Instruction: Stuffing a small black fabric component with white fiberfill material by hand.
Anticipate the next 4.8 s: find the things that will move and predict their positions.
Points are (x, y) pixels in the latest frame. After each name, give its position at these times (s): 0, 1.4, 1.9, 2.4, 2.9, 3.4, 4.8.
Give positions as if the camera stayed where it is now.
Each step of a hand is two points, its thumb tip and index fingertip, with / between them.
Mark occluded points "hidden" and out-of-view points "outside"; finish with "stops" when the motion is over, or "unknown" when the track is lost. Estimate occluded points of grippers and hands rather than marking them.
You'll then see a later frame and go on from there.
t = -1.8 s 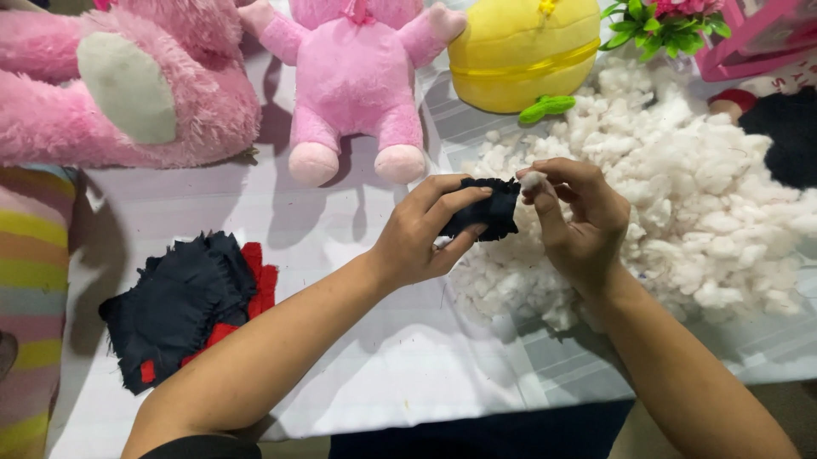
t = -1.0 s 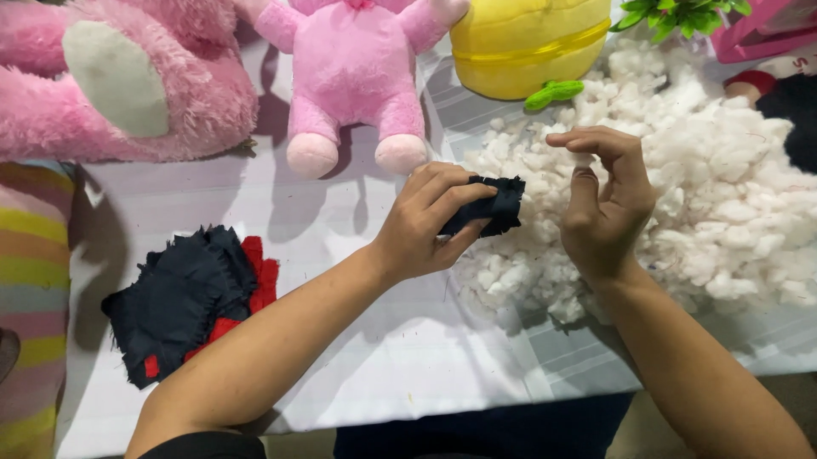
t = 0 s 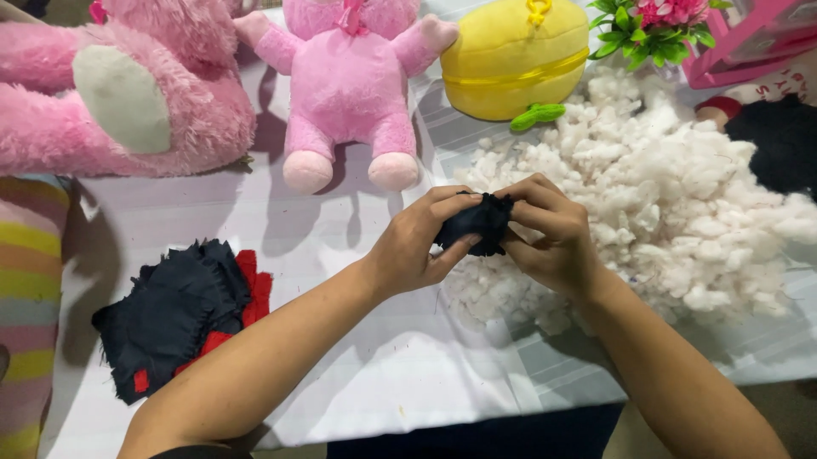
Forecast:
small white fiberfill tuft: hidden hidden hidden (506, 206) (519, 183) (540, 179) hidden
left hand: (475, 234)/(479, 196) (459, 223)/(474, 198) (455, 219)/(475, 203) (456, 216)/(474, 202) (456, 217)/(474, 205) (465, 225)/(473, 217) (468, 232)/(457, 175)
right hand: (491, 220)/(490, 223) (513, 195)/(507, 199) (521, 188)/(512, 181) (494, 207)/(496, 191) (531, 181)/(532, 186) (542, 176)/(547, 173) (497, 221)/(485, 227)

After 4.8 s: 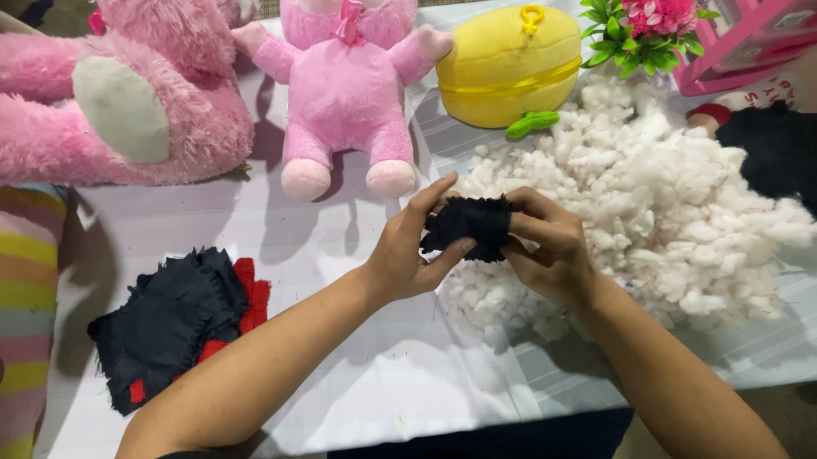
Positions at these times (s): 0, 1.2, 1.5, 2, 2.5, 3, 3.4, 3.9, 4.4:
small black fabric piece: (472, 228) (461, 234) (462, 231) (461, 230) (472, 250) (466, 234) (484, 224) (470, 223) (469, 230)
left hand: (466, 238)/(455, 181) (448, 215)/(458, 211) (444, 211)/(452, 211) (438, 209)/(449, 208) (460, 230)/(466, 222) (456, 224)/(457, 214) (465, 230)/(460, 225) (443, 210)/(449, 216) (445, 216)/(451, 220)
right hand: (495, 227)/(484, 233) (492, 222)/(488, 219) (541, 188)/(555, 190) (552, 201)/(538, 186) (482, 242)/(477, 248) (493, 225)/(489, 230) (510, 203)/(521, 200) (504, 214)/(487, 215) (489, 224)/(488, 225)

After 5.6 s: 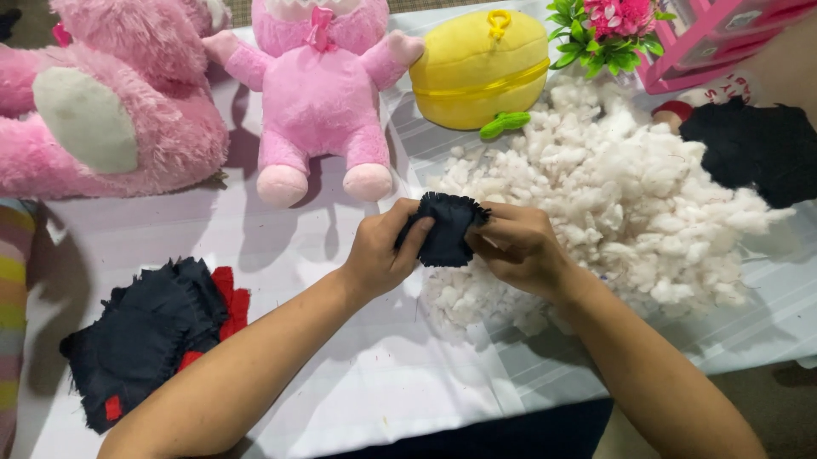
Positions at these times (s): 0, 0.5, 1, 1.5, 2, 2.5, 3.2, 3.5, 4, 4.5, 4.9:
small black fabric piece: (446, 229) (453, 225) (454, 213) (454, 218) (452, 221) (454, 214) (445, 214) (440, 207) (429, 196) (441, 205) (442, 210)
left hand: (424, 220)/(430, 224) (433, 223)/(434, 221) (438, 222)/(437, 222) (428, 224)/(431, 232) (430, 220)/(431, 228) (419, 216)/(425, 228) (429, 222)/(425, 224) (426, 222)/(424, 217) (415, 215)/(415, 203) (422, 221)/(423, 224) (426, 219)/(421, 233)
right hand: (468, 231)/(460, 239) (468, 228)/(465, 237) (467, 222)/(467, 230) (458, 232)/(467, 236) (453, 240)/(466, 240) (463, 226)/(468, 234) (461, 236)/(471, 231) (466, 223)/(474, 221) (539, 190)/(530, 154) (467, 227)/(463, 229) (466, 232)/(460, 230)

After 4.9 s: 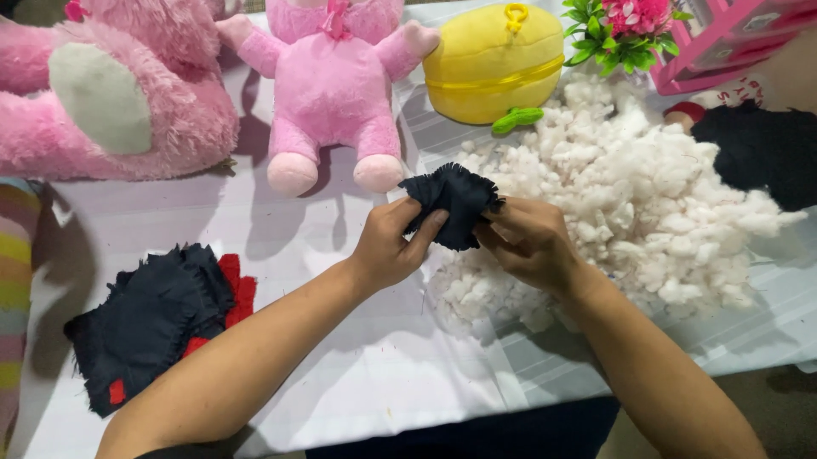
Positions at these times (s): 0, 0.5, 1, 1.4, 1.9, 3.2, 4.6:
small black fabric piece: (453, 204) (460, 223) (460, 223) (461, 228) (462, 229) (458, 211) (480, 218)
left hand: (438, 213)/(431, 227) (438, 214)/(440, 225) (436, 212)/(438, 223) (437, 212)/(439, 225) (438, 213)/(440, 227) (430, 204)/(432, 216) (455, 222)/(458, 201)
right hand: (477, 227)/(471, 225) (466, 245)/(479, 252) (466, 252)/(475, 258) (464, 257)/(476, 267) (463, 255)/(474, 270) (510, 217)/(499, 204) (504, 206)/(493, 197)

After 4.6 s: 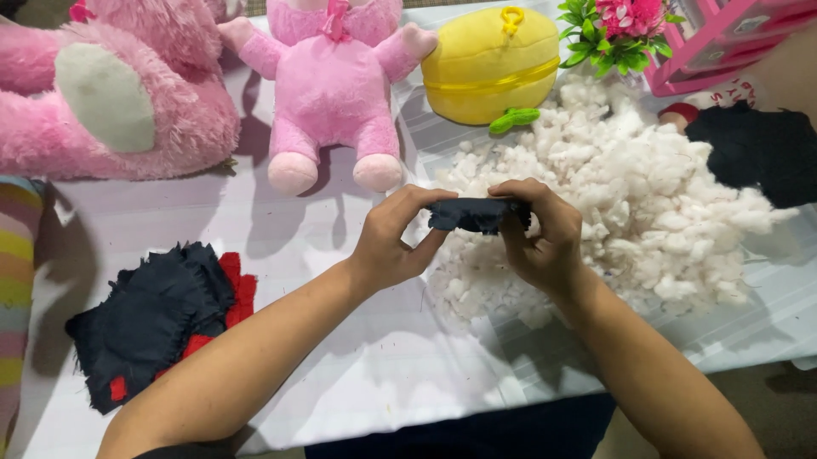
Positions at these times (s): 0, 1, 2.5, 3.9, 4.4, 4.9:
small black fabric piece: (476, 214) (450, 250) (470, 282) (463, 255) (568, 281) (564, 339)
left hand: (452, 219)/(455, 198) (441, 212)/(456, 196) (482, 260)/(496, 230) (367, 340)/(363, 295) (344, 375)/(336, 335) (354, 370)/(347, 338)
right hand: (500, 202)/(489, 193) (457, 237)/(453, 240) (437, 287)/(429, 240) (448, 252)/(439, 231) (532, 281)/(500, 262) (604, 390)/(542, 324)

